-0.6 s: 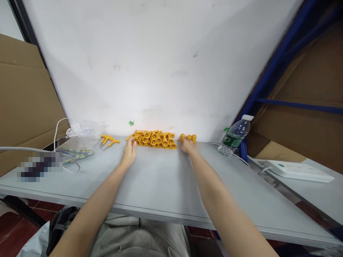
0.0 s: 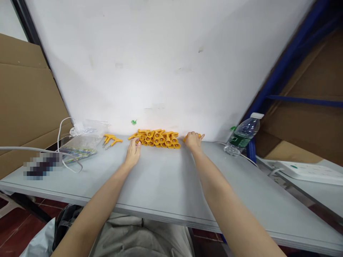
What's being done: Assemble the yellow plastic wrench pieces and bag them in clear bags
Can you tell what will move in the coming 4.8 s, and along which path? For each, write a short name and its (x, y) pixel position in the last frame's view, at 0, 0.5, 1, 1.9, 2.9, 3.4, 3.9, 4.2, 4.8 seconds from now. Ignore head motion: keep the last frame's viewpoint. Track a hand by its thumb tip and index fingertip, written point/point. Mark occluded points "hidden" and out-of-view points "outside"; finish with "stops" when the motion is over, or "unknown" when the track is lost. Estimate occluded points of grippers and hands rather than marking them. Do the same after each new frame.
yellow plastic sleeve: (185, 139) (188, 143) (185, 146) (154, 145) (157, 143) (157, 143) stops
yellow T-handle with metal spiral: (116, 140) (116, 140) (116, 141) (134, 142) (143, 143) (143, 144) (143, 144) stops
left hand: (140, 142)/(140, 139) (136, 143)/(138, 141) (118, 145)/(118, 140) (132, 136)/(130, 136) (143, 142)/(138, 133) (142, 146)/(143, 140) (145, 147)/(145, 143) (146, 147)/(146, 143) (148, 147)/(146, 143)
right hand: (188, 139)/(186, 137) (183, 145)/(185, 144) (183, 148)/(183, 148) (155, 148)/(152, 142) (156, 146)/(157, 138) (159, 146)/(158, 143) (161, 139)/(161, 144) (162, 136)/(164, 147) (164, 135)/(163, 149)

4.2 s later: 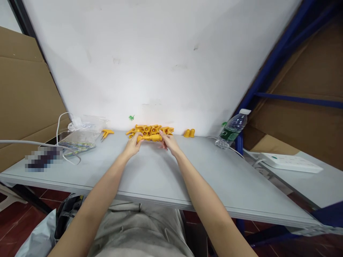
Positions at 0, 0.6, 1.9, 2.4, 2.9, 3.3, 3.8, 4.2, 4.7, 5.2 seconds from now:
yellow plastic sleeve: (156, 138) (156, 138) (152, 136) (152, 136) (167, 121) (155, 125) hidden hidden hidden hidden
yellow T-handle with metal spiral: (142, 138) (142, 138) (140, 137) (140, 138) (156, 117) (151, 118) hidden hidden hidden hidden
left hand: (143, 141)/(143, 136) (145, 141)/(143, 137) (142, 139)/(141, 137) (142, 139)/(142, 137) (138, 134)/(136, 127) (139, 134)/(138, 130) (139, 135)/(139, 131) (141, 136)/(140, 132) (141, 137)/(141, 133) (138, 137)/(139, 133)
right hand: (158, 130)/(160, 140) (160, 129)/(159, 142) (155, 136)/(155, 132) (155, 135)/(155, 136) (165, 122)/(170, 121) (154, 127)/(153, 122) (166, 123)/(168, 116) (187, 138)/(188, 130) (190, 133)/(189, 132) (182, 140)/(185, 140)

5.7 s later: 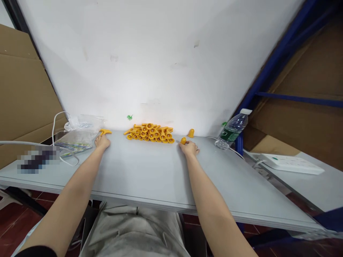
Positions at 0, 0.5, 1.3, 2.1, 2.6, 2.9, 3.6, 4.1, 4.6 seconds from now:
yellow plastic sleeve: (184, 141) (184, 142) (180, 133) (153, 140) stops
yellow T-handle with metal spiral: (106, 132) (109, 135) hidden (129, 137) (133, 137) (138, 139) stops
right hand: (180, 144)/(184, 143) (181, 144)/(184, 144) (177, 135)/(180, 133) (153, 143)/(151, 137) (153, 143)/(151, 137) (154, 142)/(152, 136) (156, 139)/(156, 141) (157, 137)/(157, 137) (158, 133)/(159, 140)

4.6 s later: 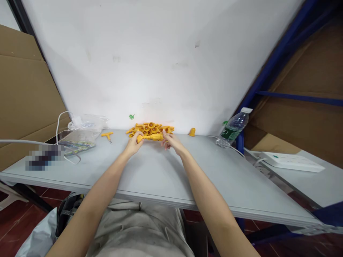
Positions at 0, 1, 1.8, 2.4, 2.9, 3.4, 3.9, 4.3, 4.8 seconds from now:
yellow plastic sleeve: (156, 136) (155, 136) (156, 136) (156, 137) (164, 129) (163, 131) hidden hidden hidden
yellow T-handle with metal spiral: (142, 138) (141, 137) (142, 138) (143, 138) (153, 124) hidden hidden hidden hidden
left hand: (143, 140)/(143, 137) (144, 140)/(142, 137) (145, 140)/(143, 137) (144, 140)/(144, 136) (143, 137)/(137, 125) (143, 138)/(140, 128) (144, 139)/(143, 130) (145, 140)/(145, 132) (145, 141)/(147, 136)
right hand: (160, 131)/(161, 138) (157, 136)/(157, 134) (158, 129)/(163, 139) (159, 130)/(160, 139) (167, 127)/(166, 129) (160, 129)/(162, 126) (184, 134)/(187, 129) (186, 133)/(188, 132) (187, 138)/(189, 136)

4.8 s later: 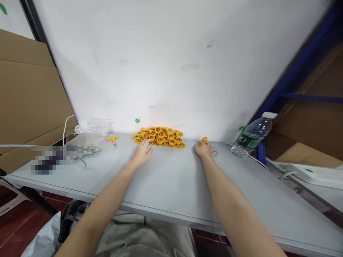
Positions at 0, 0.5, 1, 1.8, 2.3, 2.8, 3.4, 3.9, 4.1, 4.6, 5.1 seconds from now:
yellow plastic sleeve: (204, 141) (205, 143) (199, 138) (161, 143) (162, 144) (161, 145) (166, 147) stops
yellow T-handle with metal spiral: (113, 139) (113, 139) (115, 141) (142, 141) (139, 143) (145, 144) stops
left hand: (152, 147)/(153, 141) (125, 138)/(128, 134) (112, 146)/(116, 141) (133, 145)/(139, 139) (134, 150)/(138, 142) (141, 149)/(145, 141) (146, 147)/(149, 142) stops
right hand: (197, 144)/(200, 142) (196, 146)/(197, 144) (193, 139)/(200, 134) (163, 145)/(161, 137) (164, 145)/(162, 138) (162, 146)/(161, 139) (168, 134)/(170, 147) (168, 136)/(171, 149) (166, 139)/(165, 144) (171, 133)/(168, 146) (166, 139)/(168, 146)

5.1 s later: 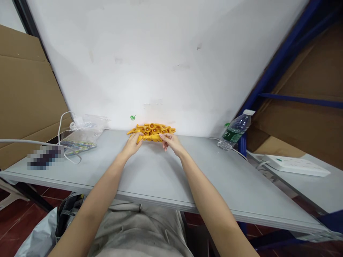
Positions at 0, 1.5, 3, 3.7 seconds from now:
yellow plastic sleeve: (156, 137) (156, 138) (160, 136) (160, 128)
yellow T-handle with metal spiral: (142, 138) (142, 138) (148, 138) (155, 122)
right hand: (159, 134)/(161, 140) (159, 130)/(160, 142) (163, 131)/(162, 134) (160, 132)/(161, 126)

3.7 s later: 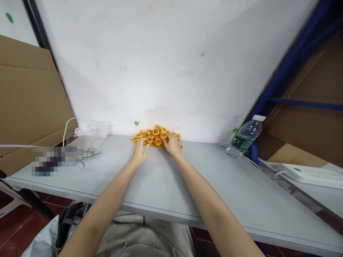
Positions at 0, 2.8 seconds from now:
pile of yellow plastic tools: (157, 138) (170, 140)
left hand: (148, 144)/(148, 140) (157, 136)/(155, 137)
right hand: (164, 138)/(165, 132) (191, 145)/(190, 144)

